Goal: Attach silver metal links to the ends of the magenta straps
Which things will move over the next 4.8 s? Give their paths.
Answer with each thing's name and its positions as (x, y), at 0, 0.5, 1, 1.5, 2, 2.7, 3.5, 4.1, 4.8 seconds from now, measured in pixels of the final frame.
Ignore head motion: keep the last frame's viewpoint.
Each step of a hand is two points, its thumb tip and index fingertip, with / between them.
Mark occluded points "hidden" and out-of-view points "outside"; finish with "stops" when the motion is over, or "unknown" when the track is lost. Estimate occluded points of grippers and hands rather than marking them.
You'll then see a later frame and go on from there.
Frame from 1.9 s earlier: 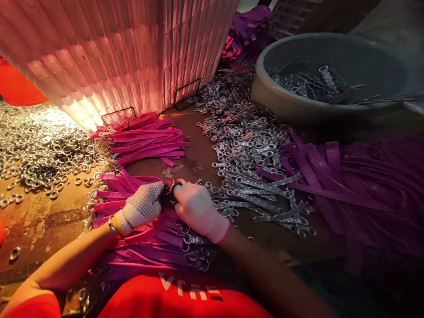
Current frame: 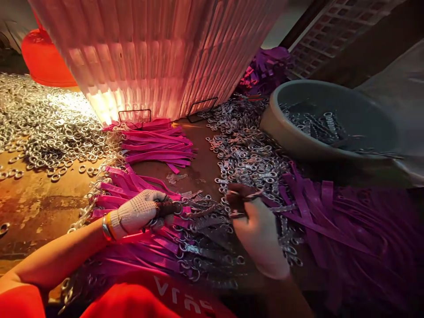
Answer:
bunch of silver rings: (155, 221) (157, 227) (157, 226) (159, 216) (171, 198) hidden hidden hidden (160, 232)
silver metal link: (246, 196) (201, 200) (187, 203) (188, 203) (201, 189) (202, 184) (174, 215) (173, 236) hidden
magenta strap: hidden hidden hidden hidden hidden (163, 142) (143, 192) (151, 204) hidden
left hand: (182, 205)/(172, 221) (186, 208)/(183, 216) (185, 206)/(178, 219) (179, 196)/(174, 202) (195, 184)/(193, 188) (192, 157)/(190, 160) (164, 227)/(163, 232) (166, 243)/(165, 252) (168, 205)/(181, 222)
right hand: (233, 202)/(226, 189) (192, 206)/(184, 190) (191, 216)/(173, 200) (188, 217)/(182, 215) (199, 200)/(195, 201) (208, 198)/(197, 194) (186, 233)/(176, 225) (180, 251)/(177, 247) (217, 211)/(209, 205)

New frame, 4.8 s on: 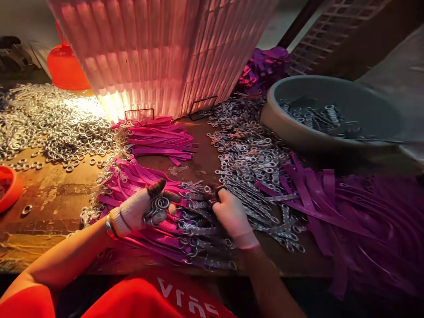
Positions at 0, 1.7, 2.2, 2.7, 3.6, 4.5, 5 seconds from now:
bunch of silver rings: (159, 207) hidden (165, 188) hidden hidden (156, 215) (159, 226)
silver metal link: (209, 192) (195, 199) (192, 183) (181, 201) (190, 210) hidden hidden
magenta strap: hidden hidden (151, 161) (148, 178) (153, 193) hidden hidden
silver metal link: hidden hidden hidden hidden hidden (231, 187) (186, 210)
right hand: (216, 198)/(208, 193) (196, 211)/(189, 213) (199, 201)/(189, 196) (187, 213)/(184, 213) (190, 224)/(189, 219) (235, 187)/(227, 180) (190, 212)/(185, 207)

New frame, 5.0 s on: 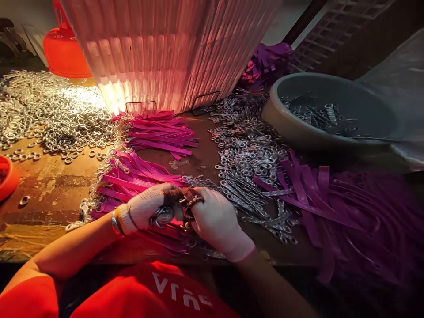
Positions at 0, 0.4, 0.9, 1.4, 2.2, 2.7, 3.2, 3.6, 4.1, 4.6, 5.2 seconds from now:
bunch of silver rings: (161, 216) (166, 213) (165, 190) (165, 173) hidden hidden hidden (144, 189) (149, 208) (157, 215) (163, 213)
silver metal link: (187, 201) (187, 201) (200, 181) (194, 177) (180, 192) (175, 196) (184, 201) hidden hidden hidden hidden
magenta strap: hidden hidden (161, 138) (145, 147) (145, 171) (150, 172) (156, 188) hidden hidden hidden hidden
silver metal link: hidden hidden hidden hidden hidden hidden hidden (238, 195) (203, 190) (181, 203) (184, 201)
left hand: (186, 198)/(183, 206) (186, 191)/(177, 204) (192, 152)/(190, 149) (181, 158)/(179, 163) (169, 194)/(165, 202) (169, 199)/(164, 208) (140, 183)/(144, 183) (154, 163)/(165, 178) (168, 188)/(181, 181) (173, 184)/(176, 198) (181, 193)/(172, 206)
right hand: (191, 204)/(186, 199) (194, 213)/(191, 211) (201, 191)/(191, 182) (202, 193)/(190, 187) (191, 209)/(181, 203) (189, 209)/(182, 207) (187, 211)/(186, 211) (243, 202)/(237, 201) (207, 193)/(200, 178) (181, 200)/(175, 193) (186, 209)/(191, 214)

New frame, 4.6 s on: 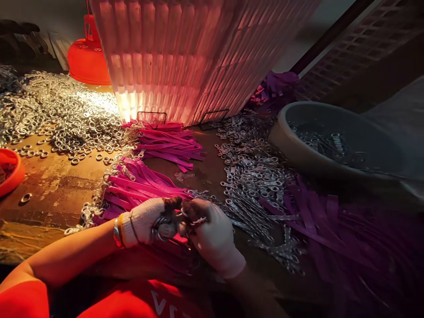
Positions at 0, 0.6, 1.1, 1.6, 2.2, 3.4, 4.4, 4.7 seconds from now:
bunch of silver rings: (164, 228) (171, 227) hidden hidden hidden hidden (160, 238) hidden
silver metal link: (189, 218) (192, 217) (209, 194) (201, 182) (183, 204) hidden hidden hidden
magenta strap: hidden hidden (166, 148) (154, 154) (150, 180) hidden hidden hidden
silver metal link: hidden hidden hidden hidden hidden (235, 201) (195, 219) (189, 223)
left hand: (183, 198)/(184, 212) (191, 208)/(181, 221) (190, 168)/(191, 165) (189, 167)/(185, 174) (174, 211)/(171, 216) unknown
right hand: (188, 214)/(183, 206) (194, 225)/(198, 231) (213, 204)/(203, 201) (208, 199)/(199, 198) (194, 220)/(182, 211) (242, 208)/(236, 207) (191, 223)/(178, 212) (193, 234)/(196, 245)

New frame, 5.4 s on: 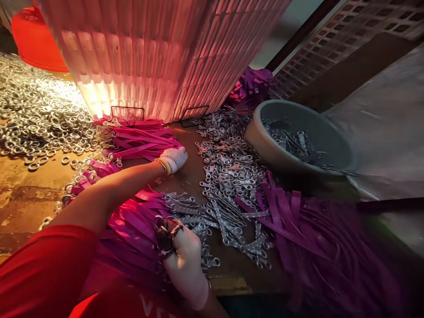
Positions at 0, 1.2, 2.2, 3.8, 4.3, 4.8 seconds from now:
silver metal link: (166, 226) (153, 222) hidden hidden hidden hidden
magenta strap: (147, 145) (125, 194) (129, 222) hidden hidden hidden
silver metal link: hidden hidden (218, 210) (163, 238) (183, 216) (170, 213)
left hand: (185, 157)/(184, 156) (136, 230)/(137, 238) (118, 201)/(128, 201) (147, 252)/(163, 245) (176, 196)/(182, 194) (168, 175)/(168, 176)
right hand: (162, 232)/(158, 240) (165, 242)/(154, 236) (220, 217)/(218, 215) (168, 258)/(169, 267) (182, 225)/(177, 232) unknown

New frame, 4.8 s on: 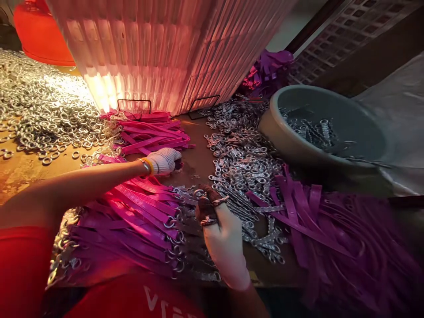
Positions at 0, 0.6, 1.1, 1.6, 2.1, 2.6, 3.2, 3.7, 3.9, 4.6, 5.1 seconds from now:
silver metal link: (179, 205) (166, 202) (166, 213) (183, 236) hidden hidden hidden hidden hidden hidden hidden
magenta strap: (149, 146) (131, 181) (134, 183) (133, 205) (123, 196) hidden hidden hidden hidden hidden hidden
silver metal link: hidden hidden hidden hidden (224, 204) (179, 234) (172, 217) (168, 218) (166, 214) (203, 233) (203, 238)
left hand: (175, 167)/(176, 168) (157, 214)/(154, 219) (156, 220)/(154, 226) (101, 175)/(102, 168) (155, 224)/(160, 215) (160, 225)/(162, 231) (153, 226)/(164, 230) (154, 222)/(159, 228) (150, 213)/(159, 215) (160, 220)/(160, 218) (149, 198)/(154, 197)

